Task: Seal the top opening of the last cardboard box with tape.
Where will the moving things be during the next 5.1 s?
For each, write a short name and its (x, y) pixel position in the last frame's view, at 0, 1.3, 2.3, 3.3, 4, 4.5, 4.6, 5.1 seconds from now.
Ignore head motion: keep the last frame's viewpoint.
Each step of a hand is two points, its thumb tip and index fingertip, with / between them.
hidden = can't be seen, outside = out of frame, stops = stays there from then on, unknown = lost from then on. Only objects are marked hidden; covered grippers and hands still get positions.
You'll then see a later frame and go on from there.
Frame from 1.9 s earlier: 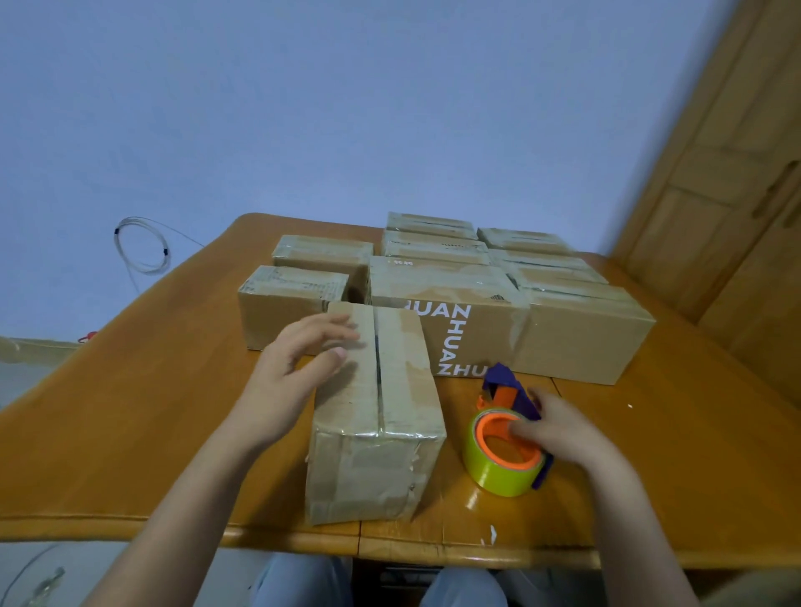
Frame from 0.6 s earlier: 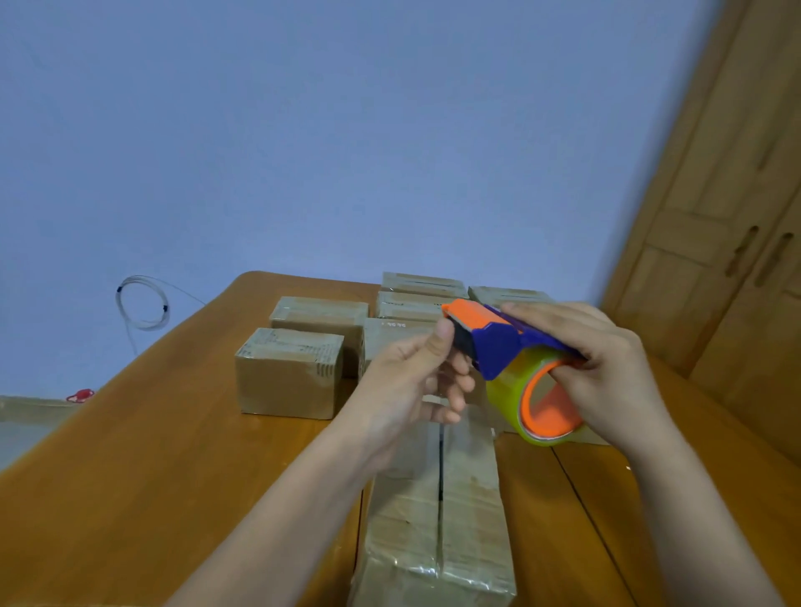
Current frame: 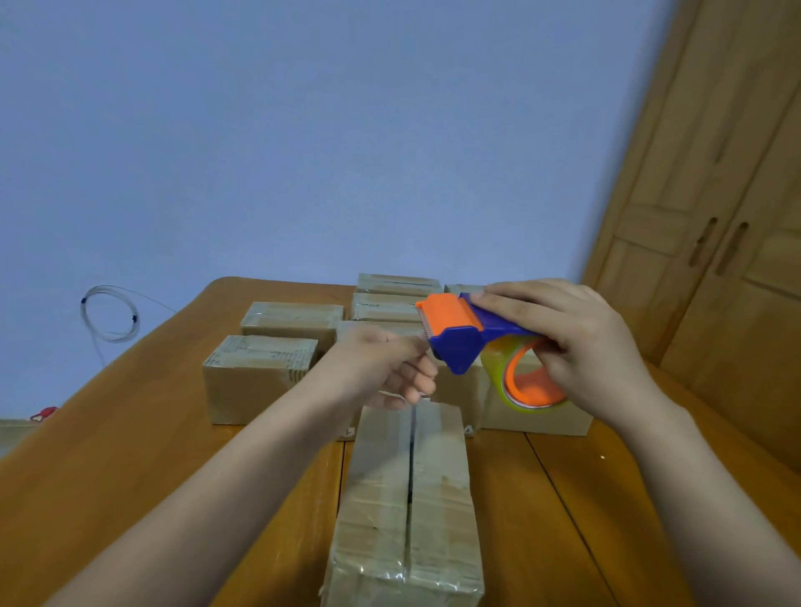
blue and orange tape dispenser with yellow-green roll: (497, 348) (487, 354) (553, 392) (566, 399) (574, 393) (583, 372) (584, 368) (558, 405)
left hand: (430, 337)/(439, 373) (413, 353)/(428, 369) (342, 358)/(345, 383) (361, 356)/(365, 379) (367, 360)/(356, 308) (362, 354)/(363, 365) (364, 354)/(363, 367) (353, 359)/(346, 380)
right hand: (529, 327)/(476, 291) (506, 341)/(470, 300) (584, 391)/(530, 345) (588, 409)/(547, 349) (600, 403)/(562, 341) (603, 390)/(577, 327) (606, 382)/(580, 324) (587, 409)/(541, 358)

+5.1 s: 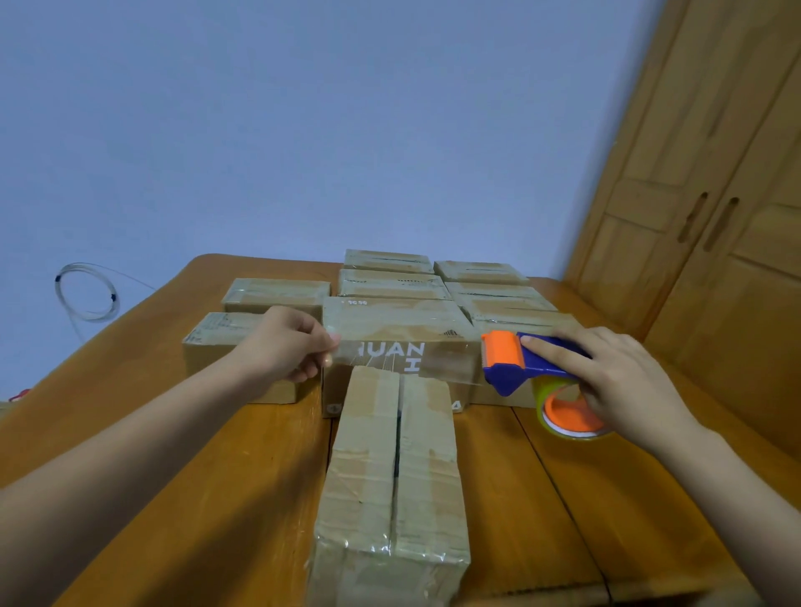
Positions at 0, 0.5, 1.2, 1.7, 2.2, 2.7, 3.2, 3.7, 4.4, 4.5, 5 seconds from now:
narrow cardboard box with pen marks: (392, 491) (392, 491) (392, 491) (392, 491) (387, 487) (321, 493) (259, 483) (249, 481) (243, 489) stops
blue and orange tape dispenser with yellow-green roll: (546, 378) (533, 386) (512, 421) (490, 439) (483, 440) (460, 462) (401, 491) (399, 542) outside (391, 605) (390, 549)
left hand: (337, 334)/(330, 355) (336, 339)/(332, 360) (336, 367)/(330, 387) (341, 374)/(349, 397) (340, 378)/(323, 362) (381, 372)/(367, 350) (390, 416)/(342, 336) (375, 419)/(342, 334) (372, 423)/(343, 328) (371, 422)/(340, 329) (376, 438)/(340, 332)
right hand: (574, 382)/(530, 332) (556, 391)/(518, 342) (532, 433)/(505, 375) (521, 449)/(492, 395) (510, 467)/(487, 396) (467, 508)/(465, 419) (393, 572)/(405, 446) (394, 556)/(428, 492) (393, 601)/(421, 521) (387, 595)/(406, 490) (399, 523)/(376, 439)

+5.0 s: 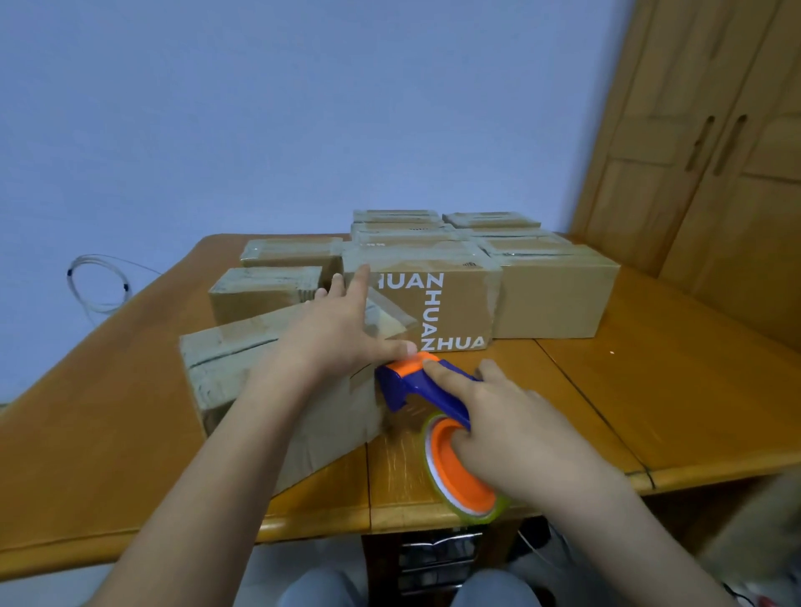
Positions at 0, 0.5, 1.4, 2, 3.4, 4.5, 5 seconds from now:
narrow cardboard box with pen marks: (292, 393) (297, 393) (299, 394) (283, 388) (272, 385) stops
blue and orange tape dispenser with yellow-green roll: (444, 428) (473, 378) (529, 397) (535, 391) stops
left hand: (414, 347)/(367, 256) (406, 337)/(366, 252) (410, 352)/(372, 256) (385, 393)/(375, 306) (382, 401)/(375, 309) (378, 396)/(371, 314) (379, 394)/(371, 315)
right hand: (447, 415)/(416, 344) (461, 352)/(400, 340) (530, 394)/(505, 371) (439, 350)/(416, 295) (409, 326)/(410, 290) (387, 333)/(373, 310) (404, 368)/(396, 336)

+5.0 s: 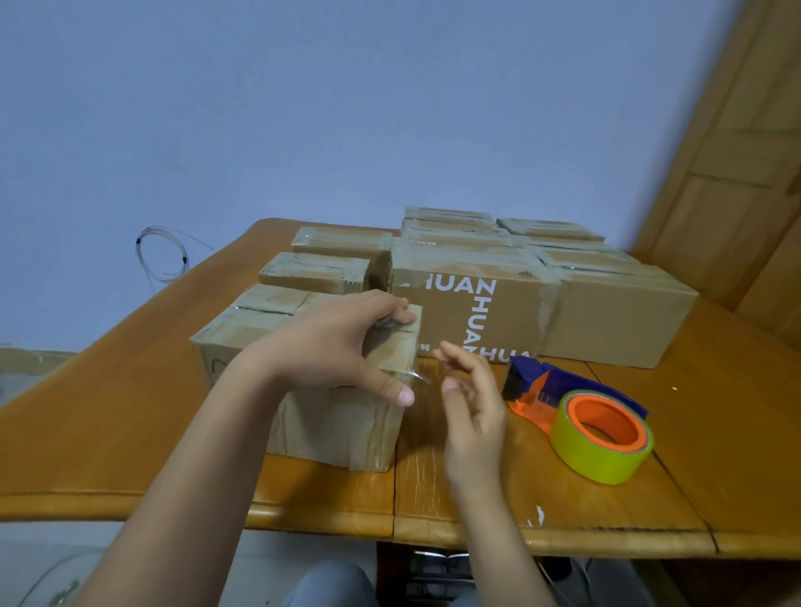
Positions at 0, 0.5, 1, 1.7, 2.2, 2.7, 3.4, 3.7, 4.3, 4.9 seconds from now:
narrow cardboard box with pen marks: (313, 378) (311, 379) (310, 378) (309, 378) (311, 379) (312, 379) (313, 381) (313, 380) (313, 376) (303, 363)
left hand: (420, 403)/(417, 317) (409, 408)/(417, 316) (408, 407)/(419, 316) (409, 420)/(418, 317) (407, 407)/(420, 311) (410, 401)/(418, 305) (405, 398)/(409, 307) (407, 395)/(413, 306) (405, 402)/(416, 310) (319, 269)/(329, 229)
right hand: (447, 377)/(441, 343) (408, 380)/(402, 385) (418, 376)/(407, 385) (396, 373)/(420, 337) (425, 378)/(446, 316) (379, 377)/(429, 295) (407, 347)/(415, 319) (443, 351)/(425, 333) (390, 368)/(421, 316) (328, 373)/(374, 262)

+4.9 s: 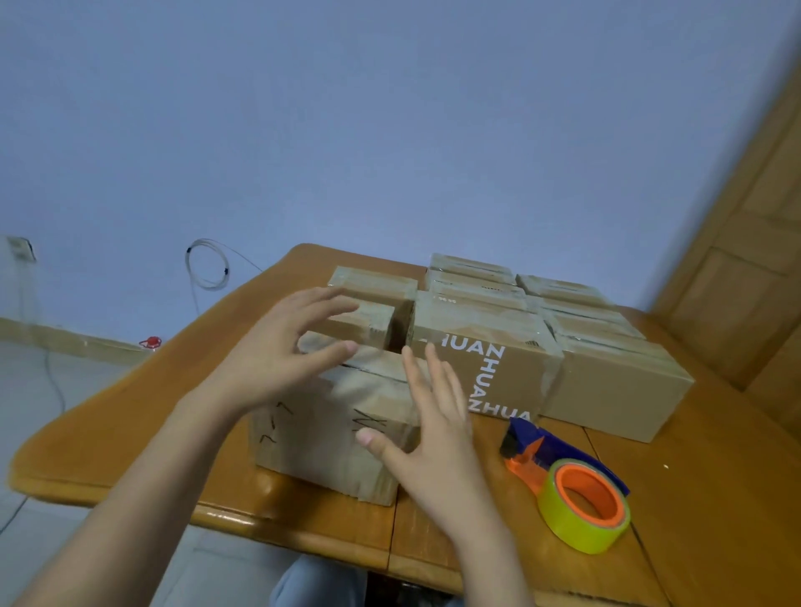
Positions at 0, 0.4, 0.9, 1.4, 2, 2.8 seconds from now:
narrow cardboard box with pen marks: (335, 419) (350, 418) (417, 432) (423, 319) (443, 171) (391, 217)
left hand: (358, 346)/(367, 305) (348, 428)/(360, 350) (432, 437)/(431, 364) (437, 288)/(441, 229) (443, 154)/(443, 117) (390, 210)/(391, 185)
right hand: (354, 429)/(400, 341) (368, 434)/(389, 353) (423, 432)/(431, 358) (446, 298)/(446, 258) (458, 162)/(461, 139) (401, 219)/(401, 197)

